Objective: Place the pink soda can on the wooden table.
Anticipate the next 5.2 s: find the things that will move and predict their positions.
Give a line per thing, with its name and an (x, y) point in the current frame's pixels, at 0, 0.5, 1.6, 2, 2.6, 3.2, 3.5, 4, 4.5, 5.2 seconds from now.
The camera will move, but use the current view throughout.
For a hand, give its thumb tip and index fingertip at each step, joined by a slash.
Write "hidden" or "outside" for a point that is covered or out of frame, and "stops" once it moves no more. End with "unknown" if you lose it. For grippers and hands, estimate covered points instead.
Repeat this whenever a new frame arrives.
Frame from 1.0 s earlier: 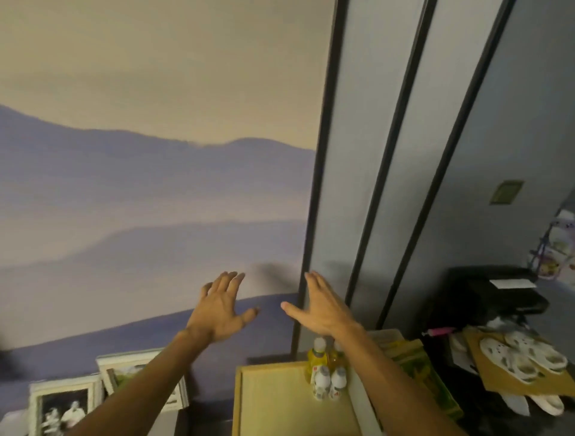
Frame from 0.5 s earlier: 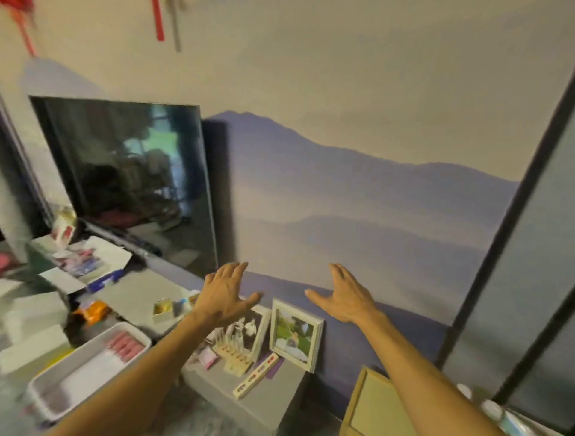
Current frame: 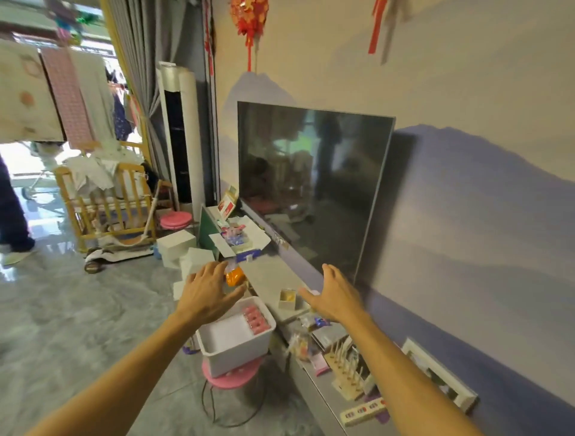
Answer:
four-pack of pink soda cans: (256, 319) (256, 319) (256, 319) (255, 322) (248, 290) (256, 227) (276, 222) (357, 270) outside outside
left hand: (249, 282)/(229, 261) (207, 262)/(191, 254) (241, 323)/(251, 305) (246, 318)/(258, 309) (235, 295)/(241, 282) (243, 234)/(245, 217) (263, 220)/(266, 207) (338, 262)/(349, 245) (466, 405)/(481, 379) outside
right hand: (299, 287)/(326, 264) (242, 262)/(264, 249) (243, 328)/(263, 324) (249, 341)/(266, 332) (255, 306)/(260, 291) (268, 233)/(272, 224) (286, 225)/(295, 216) (366, 281)/(388, 273) outside outside

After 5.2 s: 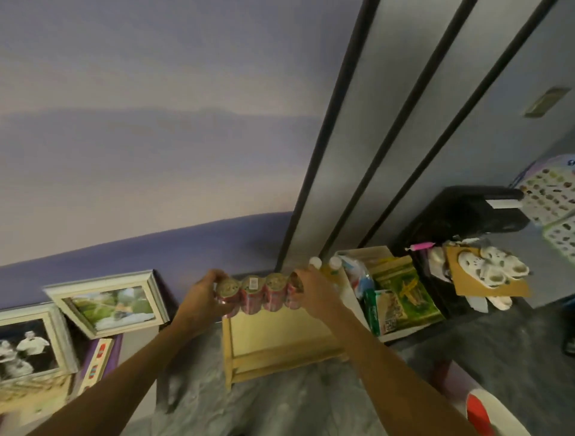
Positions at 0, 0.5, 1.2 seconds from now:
left hand: (239, 307)/(230, 281) (245, 296)/(238, 279) (244, 303)/(237, 285)
right hand: (293, 287)/(294, 270) (289, 290)/(286, 280) (288, 304)/(285, 285)

